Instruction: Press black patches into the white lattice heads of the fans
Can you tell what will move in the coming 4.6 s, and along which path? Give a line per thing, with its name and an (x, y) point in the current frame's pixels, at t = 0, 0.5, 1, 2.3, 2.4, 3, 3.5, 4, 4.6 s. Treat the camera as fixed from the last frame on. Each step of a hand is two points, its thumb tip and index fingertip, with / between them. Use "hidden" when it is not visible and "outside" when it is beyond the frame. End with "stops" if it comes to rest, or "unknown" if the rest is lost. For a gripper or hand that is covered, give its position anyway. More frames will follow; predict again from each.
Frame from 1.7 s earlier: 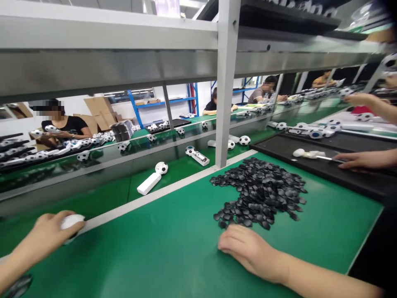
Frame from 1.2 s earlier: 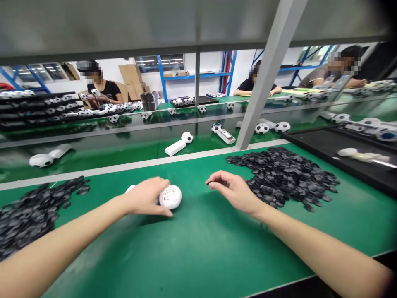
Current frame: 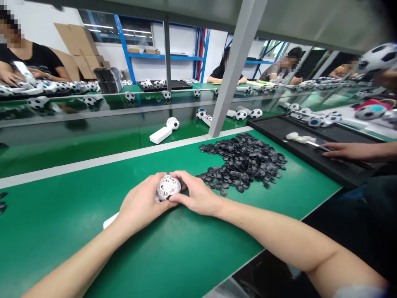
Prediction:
black plastic patch: (169, 198) (163, 199) (161, 196) (159, 199) (159, 199) hidden hidden hidden hidden
black plastic patch: hidden (209, 169) (187, 178) (173, 197) (173, 197) (161, 203) (162, 202) hidden hidden
black plastic patch: hidden hidden hidden hidden hidden (181, 187) (175, 197) stops
left hand: (176, 199)/(170, 178) (153, 195)/(171, 174) (152, 192)/(172, 174) (177, 203)/(172, 177) (177, 205)/(173, 178) (169, 209)/(178, 182) (181, 203)/(180, 184) (177, 202)/(179, 186) (180, 208)/(176, 185)
right hand: (171, 195)/(169, 177) (209, 170)/(210, 168) (190, 177)/(186, 179) (186, 182)/(189, 178) (194, 178)/(195, 174) (184, 189)/(180, 190) (178, 196)/(177, 197) (174, 198)/(181, 191) (204, 177)/(206, 175)

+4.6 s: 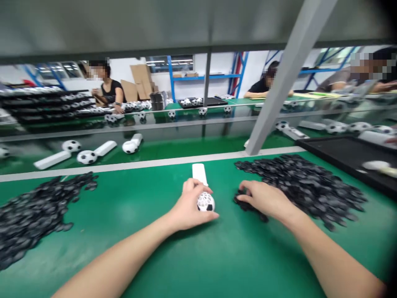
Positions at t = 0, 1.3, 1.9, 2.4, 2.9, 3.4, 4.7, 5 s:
white soccer-ball handheld fan: (204, 195) (205, 194) (206, 193) (197, 139) (246, 144) stops
white soccer-ball handheld fan: (131, 145) (131, 145) (131, 145) (131, 145) (170, 141) (205, 205) (205, 193) (205, 193)
black plastic patch: (210, 208) (194, 203) hidden hidden hidden hidden hidden hidden
black plastic patch: (238, 195) (208, 203) (206, 202) hidden hidden hidden hidden hidden
black plastic patch: hidden hidden hidden hidden hidden hidden (219, 187) (203, 203)
left hand: (214, 218)/(211, 195) (205, 210)/(210, 191) (205, 204)/(210, 194) (187, 140)/(183, 137) (171, 153)/(169, 148) (205, 230)/(203, 200) (206, 204)/(200, 180) (208, 208)/(201, 180)
right hand: (239, 194)/(241, 192) (213, 203)/(207, 206) (205, 200)/(210, 197) (240, 187)/(240, 183) (245, 188)/(245, 189) (232, 191)/(230, 193) (222, 188)/(217, 187) (213, 204)/(204, 205)

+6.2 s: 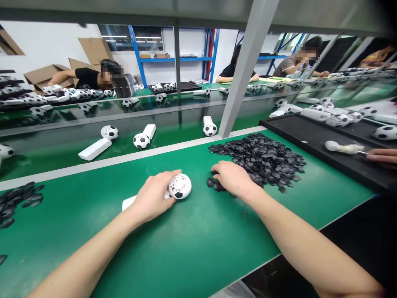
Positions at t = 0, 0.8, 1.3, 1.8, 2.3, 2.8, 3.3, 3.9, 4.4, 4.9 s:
black plastic patch: (179, 195) (169, 195) (169, 195) (168, 193) (168, 194) (167, 195) hidden hidden hidden hidden
black plastic patch: hidden (183, 194) (181, 192) (181, 190) (180, 192) (179, 192) (175, 200) (168, 198) (169, 197) hidden
black plastic patch: hidden hidden hidden hidden hidden hidden (204, 180) (190, 183) (181, 195) (182, 196)
left hand: (172, 194)/(181, 172) (187, 203)/(180, 173) (185, 195)/(180, 174) (185, 192)/(182, 175) (185, 194)/(182, 176) (185, 197)/(181, 176) (186, 203)/(184, 178) (178, 206)/(188, 181) (188, 202)/(186, 180) (185, 200)/(186, 174)
right hand: (217, 174)/(215, 175) (188, 193)/(184, 195) (184, 190)/(187, 191) (182, 189)/(177, 176) (180, 192)/(178, 175) (181, 189)/(178, 177) (208, 179)/(209, 181) (193, 183)/(189, 184) (185, 194)/(181, 197) (181, 198)/(182, 178)

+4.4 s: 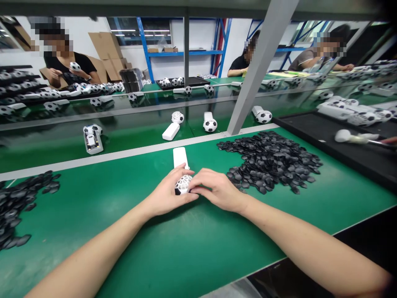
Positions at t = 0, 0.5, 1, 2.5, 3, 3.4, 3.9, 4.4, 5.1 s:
white soccer-ball handheld fan: (183, 179) (185, 179) (185, 179) (186, 181) (186, 181) (186, 181) (187, 181) (180, 181) (102, 133)
black plastic patch: (190, 190) (191, 190) (190, 190) (175, 191) (175, 191) (176, 190) (177, 192) (171, 190) hidden
black plastic patch: hidden hidden hidden (193, 185) (189, 192) (188, 190) (188, 191) (184, 188) hidden
left hand: (196, 197)/(195, 175) (193, 195)/(194, 170) (194, 192)/(192, 171) (186, 195)/(192, 176) (184, 195)/(193, 177) (188, 193)/(193, 176) (187, 193)/(192, 178) (182, 198)/(190, 175) (131, 148)/(124, 138)
right hand: (194, 189)/(190, 192) (190, 192)/(190, 173) (205, 180)/(205, 175) (197, 185)/(196, 187) (192, 190)/(191, 193) (191, 187)/(192, 191) (190, 190)/(193, 191) (198, 174)/(201, 177) unknown

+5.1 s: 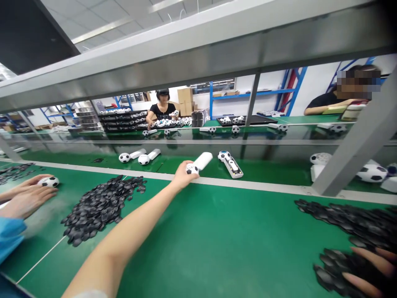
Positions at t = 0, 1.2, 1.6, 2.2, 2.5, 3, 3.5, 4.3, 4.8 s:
white soccer-ball handheld fan: (197, 166) (243, 171) stops
white soccer-ball handheld fan: (147, 158) hidden hidden (266, 246) (266, 244) (269, 244) (267, 245) (260, 238) (260, 238)
black plastic patch: hidden hidden hidden (294, 242) (284, 257) (269, 257) (267, 258) (251, 246) (251, 245)
black plastic patch: hidden hidden hidden hidden hidden hidden hidden (299, 241) (297, 249)

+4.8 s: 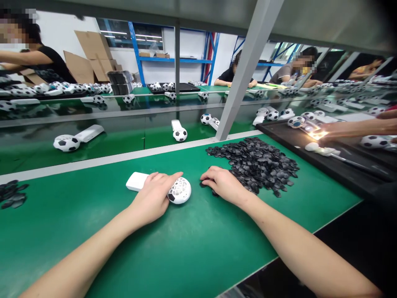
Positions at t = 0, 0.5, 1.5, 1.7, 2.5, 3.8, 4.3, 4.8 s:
black plastic patch: (202, 183) (202, 182) (184, 197) (183, 196) (175, 206) (173, 205) hidden hidden
left hand: (164, 194)/(183, 176) (186, 206)/(183, 176) (189, 202)/(182, 178) (187, 199)/(183, 179) (183, 210)/(191, 188) (188, 205)/(189, 186) (189, 201)/(188, 186) (189, 201)/(187, 187)
right hand: (204, 181)/(200, 182) (207, 181)/(210, 181) (186, 197)/(188, 196) (185, 198)/(184, 183) (203, 180)/(198, 180) (189, 201)/(187, 201) (186, 199)/(189, 195) (185, 198)/(189, 196)

